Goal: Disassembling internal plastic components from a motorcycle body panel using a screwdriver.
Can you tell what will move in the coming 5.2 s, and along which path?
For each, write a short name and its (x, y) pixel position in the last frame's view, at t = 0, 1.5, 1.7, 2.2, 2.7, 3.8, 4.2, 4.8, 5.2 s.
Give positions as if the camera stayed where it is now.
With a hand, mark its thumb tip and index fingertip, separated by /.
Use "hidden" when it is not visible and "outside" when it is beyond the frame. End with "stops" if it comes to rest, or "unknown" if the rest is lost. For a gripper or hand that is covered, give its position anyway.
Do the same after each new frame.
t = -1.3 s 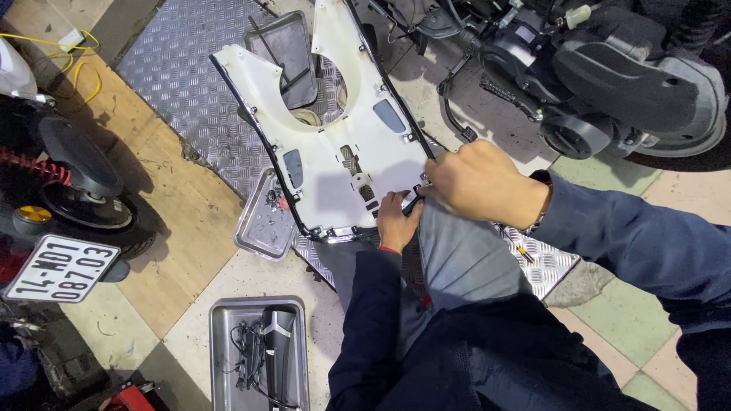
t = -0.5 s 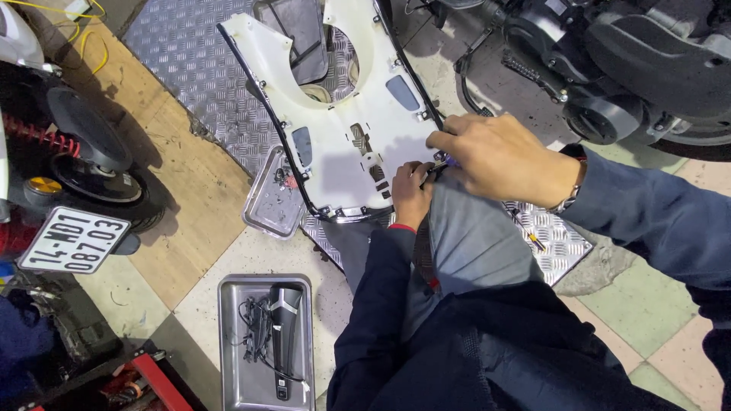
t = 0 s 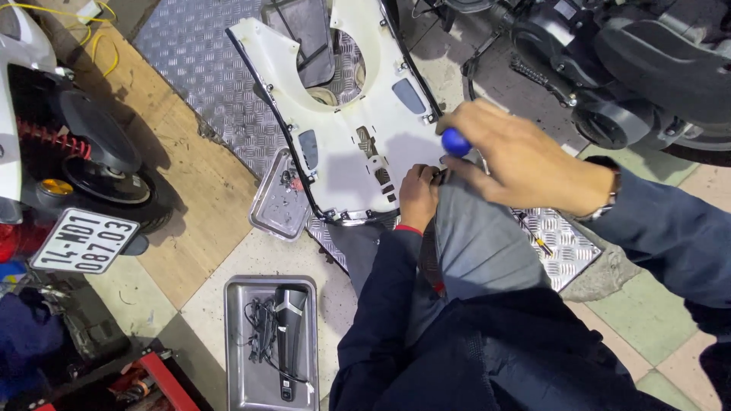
white motorcycle body panel with black trim: (359, 123) (363, 127) (364, 126) (365, 127) (365, 125) (371, 136) (371, 136) (359, 144) (365, 141)
blue-handled screwdriver: (453, 145) (462, 160) (463, 162) (464, 162) (465, 161) (492, 171) (495, 170) (505, 193) (439, 218)
left hand: (438, 178)/(437, 173) (454, 181)/(435, 174) (450, 190)/(441, 164) (442, 197)/(440, 179) (404, 214)/(389, 184) (287, 236)/(295, 240) (280, 219)/(288, 219) (370, 219)/(350, 205) (411, 232)/(394, 211)
right hand: (451, 164)/(444, 132) (444, 167)/(457, 162) (445, 167)/(458, 161) (446, 170)/(456, 164) (446, 169)/(457, 164) (462, 173)/(480, 167) (471, 170)/(482, 165) (528, 171)/(530, 166) (475, 212)/(482, 220)

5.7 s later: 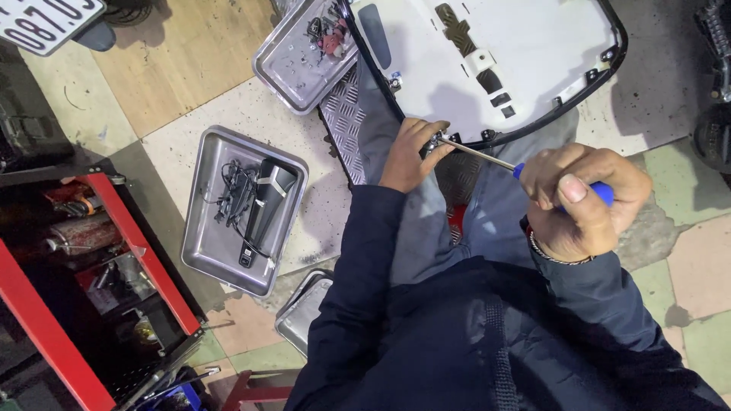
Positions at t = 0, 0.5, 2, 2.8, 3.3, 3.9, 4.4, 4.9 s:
white motorcycle body panel with black trim: (443, 9) (444, 8) outside outside outside outside outside outside
blue-handled screwdriver: (521, 171) (516, 170) (485, 203) (490, 176) (486, 167) (450, 169) (423, 170) (438, 149)
left hand: (451, 150)/(446, 125) (452, 148)/(447, 125) (442, 144)/(438, 123) (439, 146)/(441, 123) (438, 141)/(436, 116) (417, 133)/(418, 114) (417, 130)/(415, 121) (430, 135)/(419, 120)
right hand: (568, 182)/(571, 197) (559, 182)/(564, 197) (434, 228)/(465, 243) (500, 193)/(505, 171) (499, 181)/(497, 164) (446, 198)/(439, 189) (415, 189)/(400, 179) (416, 190)/(412, 152)

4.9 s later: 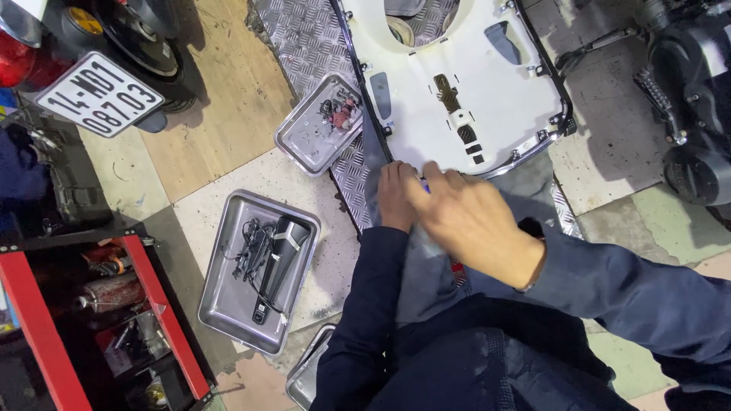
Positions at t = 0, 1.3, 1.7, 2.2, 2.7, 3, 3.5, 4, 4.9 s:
white motorcycle body panel with black trim: (439, 73) (429, 76) (436, 73) (453, 136) (462, 186) (455, 178) (454, 180) (456, 179) (460, 181)
blue-handled screwdriver: (424, 183) (503, 169) (519, 169) (576, 164) (500, 213) (477, 219) (458, 217) (446, 237) (395, 287)
left hand: (424, 184)/(413, 172) (362, 157)/(365, 153) (433, 179)/(422, 161) (535, 278)/(532, 247) (546, 336)/(545, 304) (445, 251)/(437, 256) stops
right hand: (409, 218)/(402, 185) (522, 176)/(533, 173) (538, 168)/(550, 171) (642, 164)/(637, 153) (532, 225)/(541, 182) (507, 233)/(525, 193) (477, 224)/(502, 187) (462, 253)/(471, 223) (400, 351)/(425, 330)

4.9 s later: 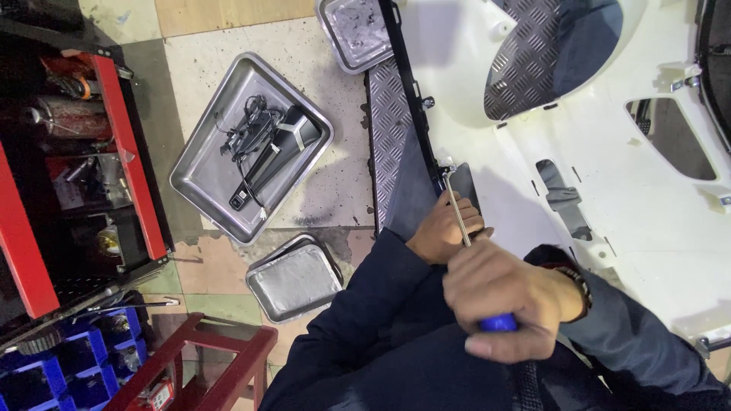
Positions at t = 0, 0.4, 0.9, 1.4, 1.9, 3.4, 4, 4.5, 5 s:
white motorcycle body panel with black trim: (543, 159) (545, 153) (541, 157) (537, 153) (536, 152) (537, 153) (534, 154) (540, 151) (545, 142)
blue-handled screwdriver: (480, 280) (497, 267) (477, 272) (481, 201) (457, 209) (445, 209) (455, 198) (469, 192) (564, 191)
left hand: (488, 231)/(476, 232) (466, 214)/(460, 211) (459, 197)/(470, 177) (458, 170)/(454, 158) (452, 169)/(449, 161) (452, 168)/(450, 156) (454, 168)/(454, 151) (445, 161)/(447, 147) (420, 129)/(414, 126)
right hand: (473, 359)/(504, 343) (488, 375)/(515, 345) (476, 332)/(453, 316) (447, 197)/(456, 173) (446, 203)/(455, 185) (445, 195)/(447, 179) (454, 189)/(447, 175) (437, 200)/(444, 169) (494, 163)/(488, 154)

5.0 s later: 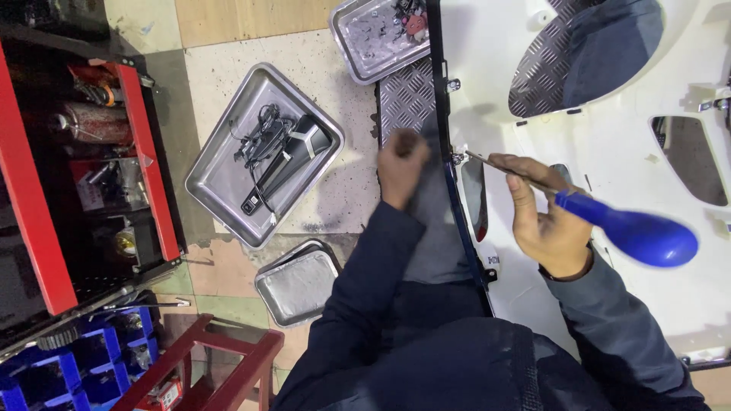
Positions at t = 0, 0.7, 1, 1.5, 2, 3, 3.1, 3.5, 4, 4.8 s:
white motorcycle body panel with black trim: (556, 160) (556, 160) (554, 149) (553, 146) (563, 149) (570, 165) (569, 165) (578, 168) (574, 176) (723, 200)
blue-handled screwdriver: (573, 203) (577, 190) (594, 188) (611, 182) (599, 181) (498, 233) (497, 222) (500, 183) (503, 155) (451, 233)
left hand: (430, 137)/(424, 135) (437, 129)/(433, 122) (457, 149)/(440, 145) (459, 193)/(426, 172) (455, 170)/(410, 134) (452, 169)/(411, 135) (448, 169)/(409, 135) (449, 169)/(408, 133) (444, 169)/(403, 132) (565, 292)/(540, 282)
right hand: (504, 173)/(500, 164) (513, 173)/(509, 160) (528, 167)/(533, 157) (535, 173)/(539, 169) (521, 170)/(527, 164) (456, 201)/(449, 197) (455, 201)/(444, 199) (460, 172)/(459, 175) (460, 165)/(452, 161) (451, 213)/(427, 170)

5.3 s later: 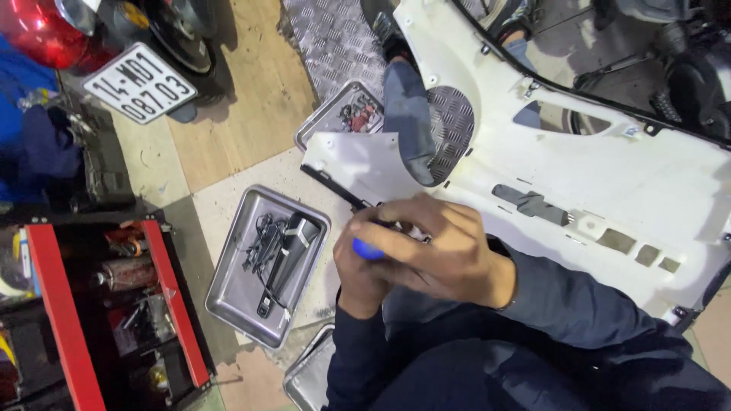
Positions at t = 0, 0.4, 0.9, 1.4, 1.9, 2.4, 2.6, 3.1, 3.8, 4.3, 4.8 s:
white motorcycle body panel with black trim: (493, 187) (508, 191) (525, 159) (537, 133) (511, 127) (486, 147) (488, 161) (492, 166) (490, 175) (491, 176) (484, 170)
blue-handled screwdriver: (368, 245) (383, 227) hidden hidden hidden (376, 141) (383, 141) (382, 118) (379, 127) (378, 131) (535, 104)
left hand: (385, 227)/(376, 210) (382, 212)/(373, 207) (368, 205)/(361, 209) (372, 184)/(375, 199) (387, 183)/(384, 177) (399, 177)/(391, 173) (396, 175)/(385, 175) (394, 173)/(392, 161) (396, 185)/(389, 191) (406, 199)/(396, 196) (382, 200)/(378, 187)
right hand: (359, 257)/(348, 223) (380, 226)/(352, 230) (352, 204)/(377, 182) (332, 155)/(352, 152) (354, 129)/(370, 130) (352, 141)/(404, 114) (407, 124)/(377, 106) (377, 152)/(400, 146) (374, 166)/(384, 178) (381, 170)/(381, 178) (486, 157)/(489, 148)

